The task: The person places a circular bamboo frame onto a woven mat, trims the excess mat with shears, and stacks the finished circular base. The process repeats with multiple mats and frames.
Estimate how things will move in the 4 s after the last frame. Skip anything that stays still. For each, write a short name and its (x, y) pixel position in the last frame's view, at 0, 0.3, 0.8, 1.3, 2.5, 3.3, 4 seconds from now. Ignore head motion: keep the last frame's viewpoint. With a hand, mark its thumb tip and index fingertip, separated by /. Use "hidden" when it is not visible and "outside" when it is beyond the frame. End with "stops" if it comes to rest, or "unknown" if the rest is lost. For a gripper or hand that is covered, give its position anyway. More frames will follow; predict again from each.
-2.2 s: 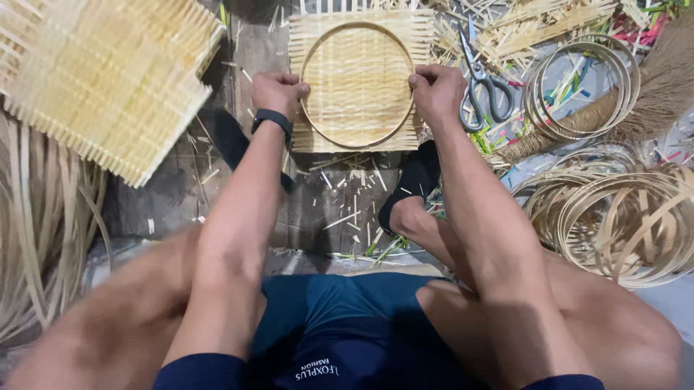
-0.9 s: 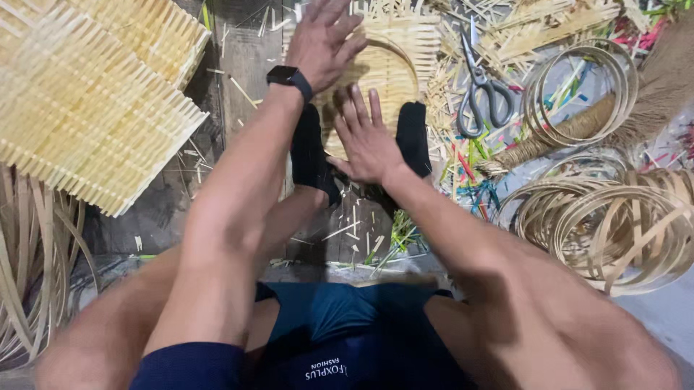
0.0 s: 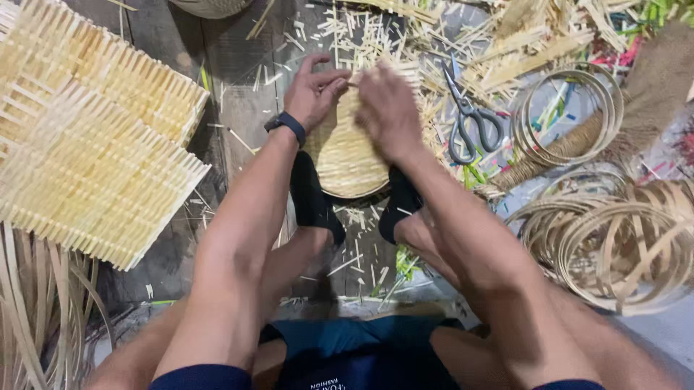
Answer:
metal shears with gray handles: (464, 106) (464, 106) (464, 106) (466, 107) (412, 132) (413, 122) (425, 130)
left hand: (343, 83)/(344, 74) (342, 75)/(336, 88) (355, 111)/(343, 89) (325, 174)/(334, 163) (384, 153)/(338, 113) (376, 177)/(363, 118) (387, 161)/(345, 112)
right hand: (357, 116)/(358, 86) (368, 76)/(373, 93) (449, 58)/(441, 76) (461, 153)/(468, 150) (417, 156)/(437, 137) (420, 143)/(445, 124) (431, 145)/(450, 132)

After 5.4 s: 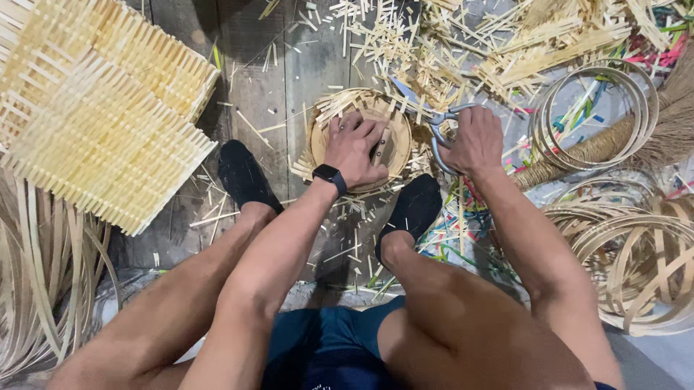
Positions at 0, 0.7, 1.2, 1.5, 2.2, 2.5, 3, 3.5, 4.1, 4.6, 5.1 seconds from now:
round bamboo hoop frame: (361, 141) (362, 143) (362, 142) (364, 144) (364, 149) (356, 144) (359, 144) (363, 148) (361, 150) (368, 156) (370, 157)
woven bamboo mat: (359, 141) (360, 142) (360, 141) (363, 143) (364, 147) (356, 142) (359, 143) (363, 148) (361, 150) (368, 156) (370, 157)
round wooden mold with block base: (361, 142) (363, 143) (362, 143) (365, 145) (364, 150) (358, 143) (360, 144) (363, 149) (362, 149) (370, 160) (370, 162)
metal shears with gray handles: (436, 118) (432, 121) (436, 126) (426, 124) (424, 116) (436, 123) (433, 120) (433, 127) (497, 107) stops
left hand: (382, 172)/(385, 122) (388, 168)/(365, 108) (382, 171)/(363, 108) (377, 176)/(374, 111) (360, 184)/(393, 139) (394, 146)/(339, 110) (392, 158)/(370, 122) (382, 178)/(384, 145) (389, 155)/(368, 131) (365, 108)/(362, 107) (328, 107)/(324, 112)
right hand: (434, 141)/(462, 120) (443, 140)/(463, 121) (436, 147)/(463, 124) (441, 143)/(459, 131) (434, 140)/(456, 121) (444, 141)/(462, 125) (438, 137)/(461, 119) (449, 137)/(461, 122) (481, 130)/(499, 131) (408, 138)/(413, 139) (410, 157)/(416, 156)

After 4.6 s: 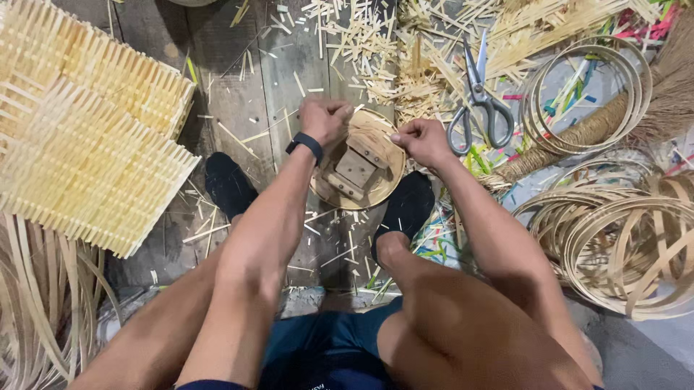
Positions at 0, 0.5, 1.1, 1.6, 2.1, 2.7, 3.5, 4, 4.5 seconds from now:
round bamboo hoop frame: (355, 158) (356, 159) (352, 152) (352, 146) (348, 144) (349, 120) (310, 122) (327, 27) outside
woven bamboo mat: (355, 158) (356, 159) (352, 152) (352, 146) (348, 144) (348, 120) (310, 122) (327, 27) outside
round wooden mold with block base: (357, 161) (356, 164) (351, 151) (351, 149) (347, 146) (371, 128) (456, 120) stops
left hand: (347, 110)/(345, 108) (310, 111)/(306, 116) (308, 147)/(312, 144) (327, 177)/(335, 173) (339, 183)/(337, 172) (341, 153)/(332, 125) (370, 122)/(337, 99) (300, 104)/(312, 93) outside
right hand: (394, 137)/(399, 138) (397, 156)/(403, 154) (401, 156)/(398, 156) (392, 165)/(390, 171) (384, 168)/(384, 169) (372, 150)/(362, 139) (441, 142)/(502, 111) stops

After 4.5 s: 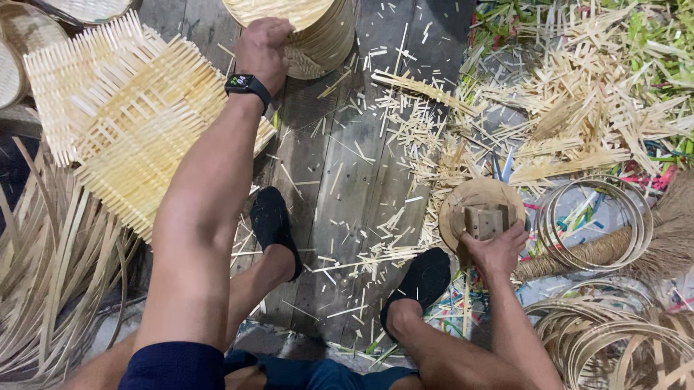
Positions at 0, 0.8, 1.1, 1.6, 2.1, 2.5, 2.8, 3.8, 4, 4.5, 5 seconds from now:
round bamboo hoop frame: (280, 4) (280, 3) (283, 8) (282, 29) (282, 29) (282, 29) (282, 29) (282, 29) (282, 29) (282, 29) hidden
woven bamboo mat: (280, 4) (280, 3) (283, 8) (282, 29) (282, 29) (282, 29) (282, 29) (282, 29) (282, 29) (282, 29) hidden
round wooden mold with block base: (483, 220) (484, 219) (483, 219) (478, 209) (381, 190) (379, 189) (379, 189) hidden hidden hidden hidden
woven bamboo mat: (157, 173) (157, 173) (157, 173) (157, 173) (157, 173) (166, 176) (253, 174) (390, 196) (387, 192) stops
round bamboo hoop frame: hidden hidden hidden hidden hidden hidden hidden hidden (619, 227) (633, 231) (438, 203)
left hand: (278, 39)/(292, 26) (294, 41)/(305, 20) (294, 42)/(316, 28) (357, 128)/(355, 102) (335, 188)/(328, 170) (216, 197)/(206, 173) (285, 194)/(283, 187) (350, 196)/(343, 191) (345, 196)/(334, 186) (354, 176)/(344, 164) (342, 177)/(361, 178)
right hand: (464, 236)/(521, 222) (464, 236)/(523, 220) (466, 236)/(524, 220) (476, 221)/(498, 206) (423, 209)/(417, 205) (435, 210)/(427, 214) (446, 205)/(434, 203) (474, 224)/(485, 215) (580, 243)/(598, 236) (575, 273)/(565, 266) (531, 213)/(526, 187)

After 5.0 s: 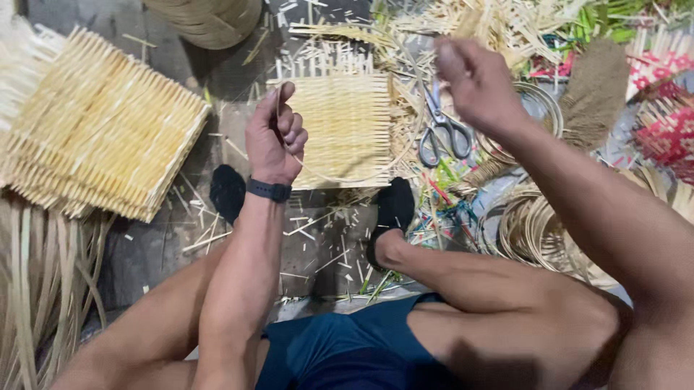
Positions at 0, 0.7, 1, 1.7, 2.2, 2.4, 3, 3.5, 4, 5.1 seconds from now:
metal shears with gray handles: (438, 118) (438, 118) (438, 118) (438, 118) (438, 118) (438, 118) (438, 118) (438, 118) (438, 118) (424, 123)
woven bamboo mat: (331, 130) (331, 130) (331, 130) (331, 130) (331, 130) (331, 130) (325, 136) (333, 131) (332, 135) (311, 146)
round bamboo hoop frame: (363, 87) (321, 125) (328, 132) (325, 133) (327, 134) (327, 135) (322, 140) (332, 132) (332, 134) (311, 148)
left hand: (270, 92)/(290, 92) (256, 109)/(263, 121) (275, 129)/(271, 125) (277, 138)/(272, 136) (279, 140)/(272, 136) (279, 144)/(271, 138) (292, 112)/(285, 103) (321, 81)/(322, 82) (324, 79)/(321, 88) (298, 177)/(297, 161)
right hand: (437, 56)/(431, 45) (377, 104)/(372, 81) (374, 123)/(375, 106) (372, 126)/(376, 120) (373, 129)/(379, 119) (373, 131)/(379, 122) (355, 146)/(369, 119) (310, 185)/(306, 148) (339, 83)/(350, 98) (422, 160)/(437, 144)

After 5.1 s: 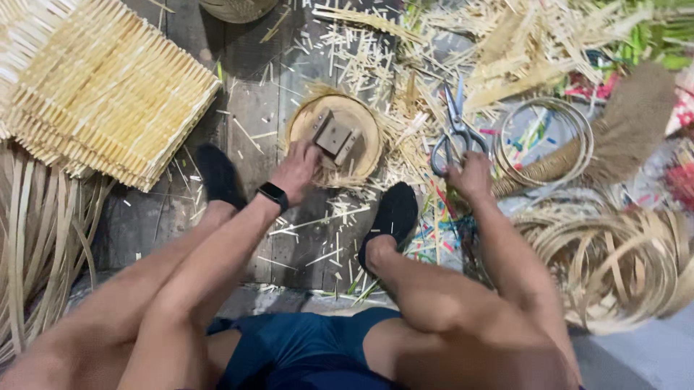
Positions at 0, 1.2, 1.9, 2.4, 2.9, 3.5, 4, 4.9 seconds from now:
round wooden mold with block base: (335, 139) (348, 138) (356, 136) (355, 143) (354, 137) (356, 141) stops
metal shears with gray handles: (457, 126) (414, 135) (404, 123) (407, 127) (415, 123) (415, 131) (421, 150) (404, 128)
woven bamboo mat: (335, 138) (349, 137) stops
round bamboo hoop frame: (335, 140) (348, 139) (355, 137) (355, 143) (354, 137) (356, 141) stops
left hand: (318, 168)/(319, 152) (379, 153)/(349, 108) (374, 170)/(366, 114) (360, 186)/(379, 129) (380, 159)/(367, 116) (376, 167)/(377, 128) (381, 161)/(370, 121) (378, 164)/(352, 118)
right hand: (448, 166)/(467, 151) (420, 152)/(439, 142) (413, 141)/(435, 126) (418, 140)/(433, 122) (423, 139)/(441, 126) (433, 151)/(445, 137) (421, 163)/(441, 160) (410, 146)/(433, 127)

